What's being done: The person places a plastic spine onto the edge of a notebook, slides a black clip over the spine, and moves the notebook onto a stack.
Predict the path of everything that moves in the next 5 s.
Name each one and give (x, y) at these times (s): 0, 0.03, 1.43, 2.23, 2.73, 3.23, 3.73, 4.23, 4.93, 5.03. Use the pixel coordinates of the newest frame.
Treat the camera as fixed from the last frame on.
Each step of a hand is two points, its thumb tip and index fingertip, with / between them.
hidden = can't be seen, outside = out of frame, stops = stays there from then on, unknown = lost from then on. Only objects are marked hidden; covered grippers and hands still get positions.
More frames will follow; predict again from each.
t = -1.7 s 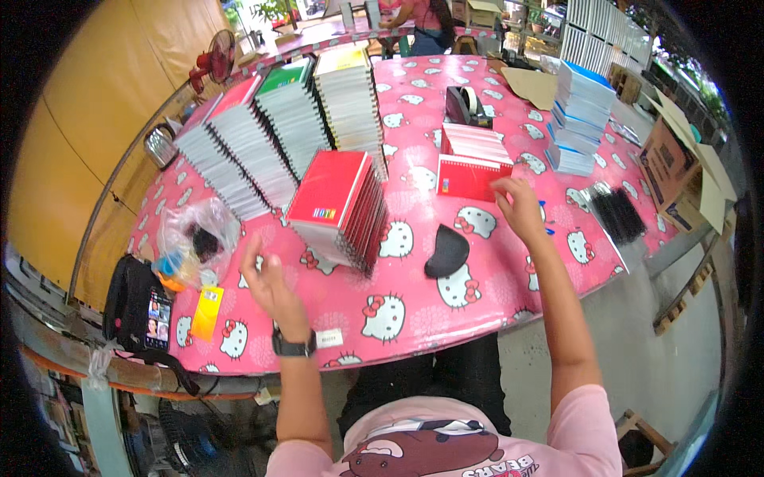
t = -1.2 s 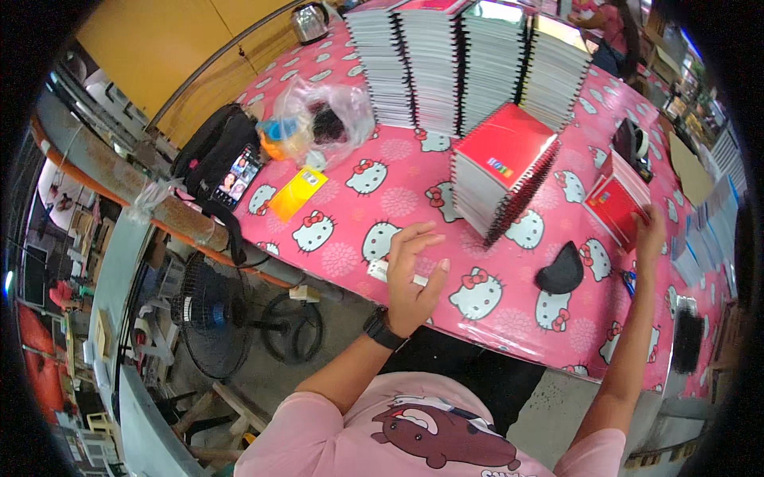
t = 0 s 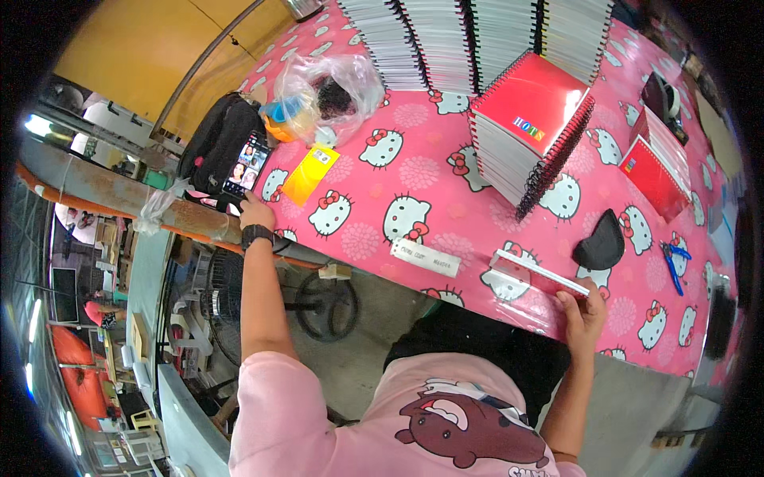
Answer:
black spiral coil: hidden hidden hidden hidden (639, 292) (595, 310) (596, 312) (597, 302) stops
left hand: (260, 204)/(244, 189) (260, 204)/(245, 189) (539, 292)/(568, 286) (541, 285)/(562, 277) (551, 281)/(567, 274) (550, 288)/(566, 282) (555, 289)/(568, 279) (563, 294)/(570, 278) (273, 192)/(248, 176) (274, 189)/(245, 170)
right hand: (561, 292)/(567, 291) (561, 292)/(567, 291) (618, 276)/(610, 273) (705, 284)/(708, 288) (641, 306)/(639, 283) (586, 311)/(590, 293) (581, 318)/(587, 291) (574, 307)/(584, 292) (578, 300)/(586, 292) (577, 300)/(585, 292)

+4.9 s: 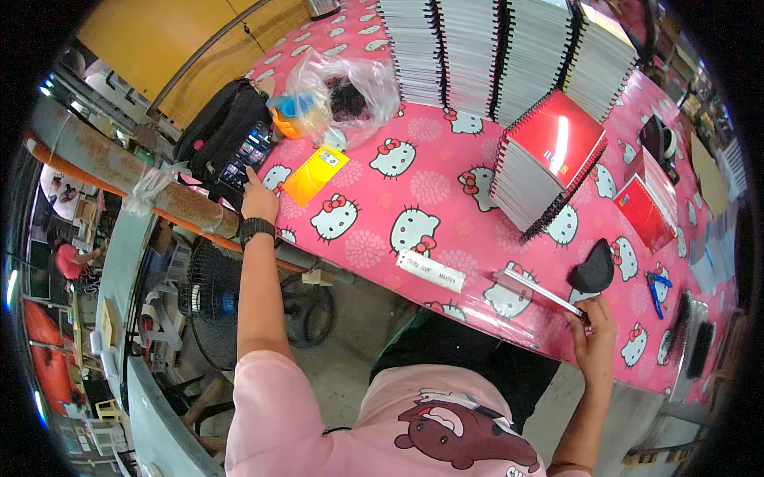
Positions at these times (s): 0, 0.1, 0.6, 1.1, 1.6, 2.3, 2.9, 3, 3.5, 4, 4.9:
red notebook: (540, 295) (541, 296) (537, 298) (562, 307) (575, 317) (573, 313) (571, 319) (571, 319) (561, 321) (569, 325) (568, 318)
black curved pad: (593, 270) (593, 270) (593, 270) (593, 270) (593, 270) (593, 270) (587, 269) (583, 267) (582, 342) (581, 321) (568, 309)
black spiral coil: (586, 318) (586, 321) (584, 321) (593, 330) (603, 348) (610, 347) (606, 357) (604, 361) (590, 360) (590, 355) (587, 342)
left hand: (271, 188)/(248, 168) (272, 185)/(245, 161) (257, 177)/(239, 146) (530, 330)/(543, 309) (559, 323)/(571, 314) (562, 323)/(574, 309) (565, 333)/(569, 318) (566, 336)/(570, 321) (544, 331)/(543, 313) (543, 330)/(570, 285) (531, 290)/(536, 274)
right hand: (570, 319)/(578, 312) (570, 319)/(578, 312) (567, 321)/(576, 312) (563, 323)/(572, 312) (568, 336)/(579, 319) (574, 326)/(587, 295) (568, 297)/(588, 253) (567, 292)/(586, 252) (597, 358)/(572, 331) (576, 341)/(567, 317) (571, 316)/(563, 293)

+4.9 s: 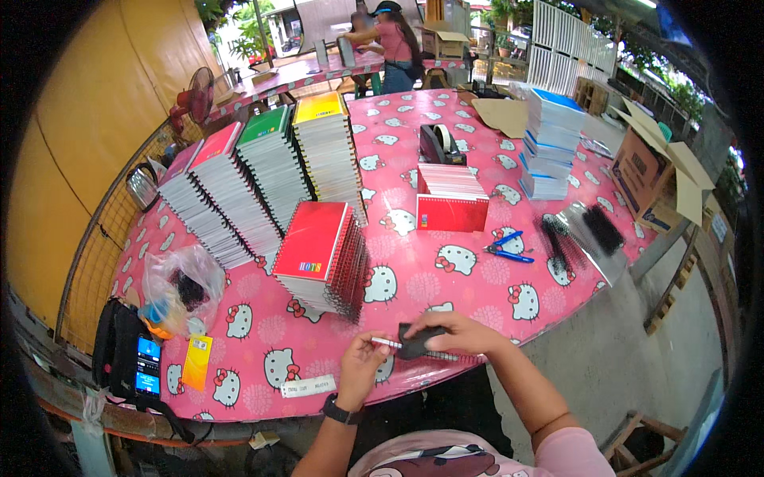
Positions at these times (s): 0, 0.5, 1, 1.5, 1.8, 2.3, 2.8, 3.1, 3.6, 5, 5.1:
red notebook: (408, 351) (416, 346) (396, 346) (375, 355) (351, 366) (311, 233) stops
red notebook: (451, 215) (451, 215) (451, 215) (451, 215) (451, 215) (451, 215) (451, 215) (451, 215) (448, 209) (400, 353) (401, 352)
black curved pad: (418, 340) (419, 319) (446, 294) stops
black spiral coil: (434, 354) (418, 342) (398, 333) (384, 351) (345, 352) (343, 234) (339, 242) stops
left hand: (388, 347)/(383, 334) (387, 342)/(383, 328) (386, 338)/(380, 322) (369, 356)/(364, 343) (346, 354)/(338, 344) (284, 262)/(257, 234) (263, 247)/(286, 233) (249, 262)/(268, 240) (296, 356)/(282, 329) (401, 359)/(418, 346) (403, 362)/(419, 348)
right hand: (426, 342)/(413, 330) (430, 325)/(421, 309) (398, 343)/(396, 322) (368, 362)/(377, 344) (348, 355)/(348, 341) (344, 173)/(346, 172) (351, 198)/(340, 200) (354, 197)/(347, 196) (462, 202)/(463, 190) (545, 228)/(550, 225) (549, 221)/(553, 220)

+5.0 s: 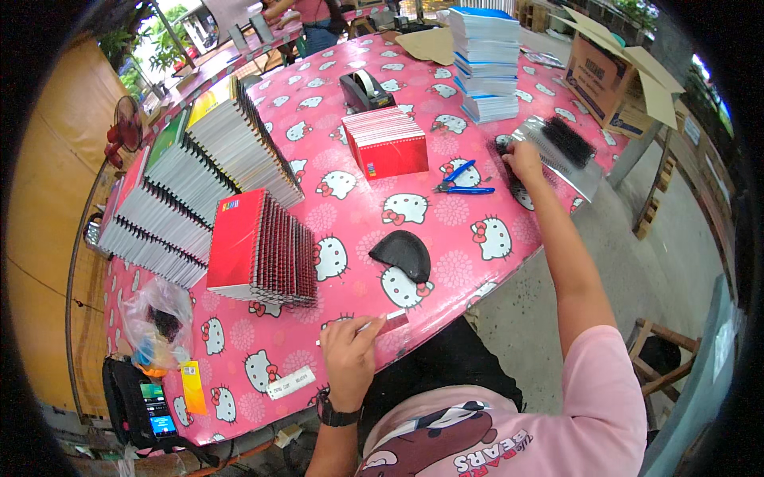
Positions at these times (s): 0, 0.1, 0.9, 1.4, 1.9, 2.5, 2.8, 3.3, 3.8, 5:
black curved pad: (402, 254) (402, 254) (402, 254) (402, 254) (394, 249) (391, 268) (413, 313) (402, 309) (385, 312) (378, 298)
black spiral coil: hidden (501, 171) (430, 298) (423, 308) (435, 317) (428, 327) (411, 337) (395, 338) (386, 335) (379, 321)
left hand: (369, 334)/(382, 317) (371, 336)/(383, 319) (377, 326)/(376, 311) (385, 329)/(381, 315) (411, 335)/(404, 321) (406, 339)/(395, 322) (392, 342)/(378, 330) (393, 343)/(365, 307) (352, 339)/(316, 313) (334, 330)/(336, 315)
right hand: (504, 151)/(508, 147) (506, 143)/(511, 141) (421, 307)/(411, 297) (417, 311)/(397, 288) (402, 273)/(385, 249) (401, 295)/(383, 259) (428, 324)/(410, 317) (405, 325)/(397, 309) (395, 324)/(380, 313) (390, 324)/(369, 287)

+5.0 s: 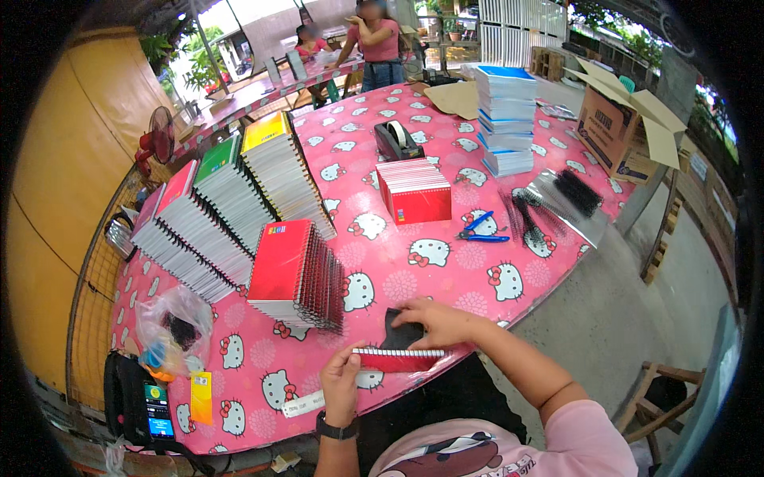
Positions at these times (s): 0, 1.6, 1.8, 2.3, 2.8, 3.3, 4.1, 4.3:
red notebook: (399, 359) (351, 371) (340, 372) (259, 264) (278, 261) stops
red notebook: (421, 205) (421, 205) (421, 205) (421, 205) (421, 205) (419, 207) (380, 351) (382, 355)
black curved pad: (401, 330) (397, 309) stops
black spiral coil: (400, 352) (353, 359) (351, 365) (235, 268) (252, 261) stops
left hand: (357, 357)/(359, 344) (347, 368)/(332, 352) (341, 363)/(321, 332) (243, 297)/(230, 283) (248, 277)/(248, 262) (243, 353)/(230, 340) (373, 367)/(363, 352) (374, 368)/(364, 354)
right hand: (409, 356)/(392, 322) (350, 373)/(350, 356) (350, 384)/(335, 357) (309, 201)/(308, 188) (297, 214)/(293, 211) (425, 198)/(423, 185) (408, 345)/(413, 338) (397, 346)/(399, 341)

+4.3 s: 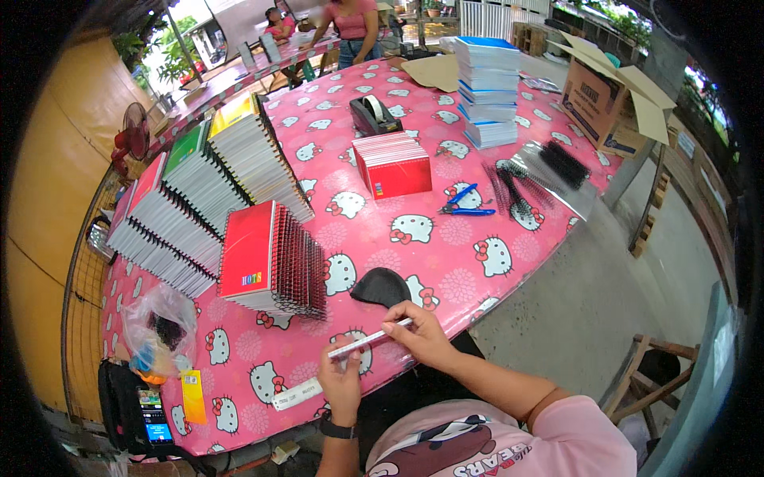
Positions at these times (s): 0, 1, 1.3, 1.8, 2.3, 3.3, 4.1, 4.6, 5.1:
black curved pad: (382, 287) (382, 287) (382, 287) (382, 287) (382, 287) (371, 300) (406, 324) (396, 317) (394, 322)
black spiral coil: hidden (499, 187) (445, 238) (421, 311) (417, 317) (416, 340) (413, 349) (412, 340) (410, 341)
left hand: (361, 353)/(351, 339) (373, 338)/(371, 327) (373, 336)/(370, 326) (378, 336)/(372, 327) (379, 337)/(372, 328) (403, 346)/(393, 334) (387, 354)/(370, 346) (379, 348)/(333, 318) (363, 352)/(313, 322)
right hand: (384, 329)/(386, 323) (500, 173)/(498, 168) (444, 247)/(432, 223) (414, 317)/(405, 312) (414, 328)/(399, 319) (387, 329)/(359, 299) (416, 338)/(400, 329) (401, 326)/(387, 317) (403, 335)/(384, 324)

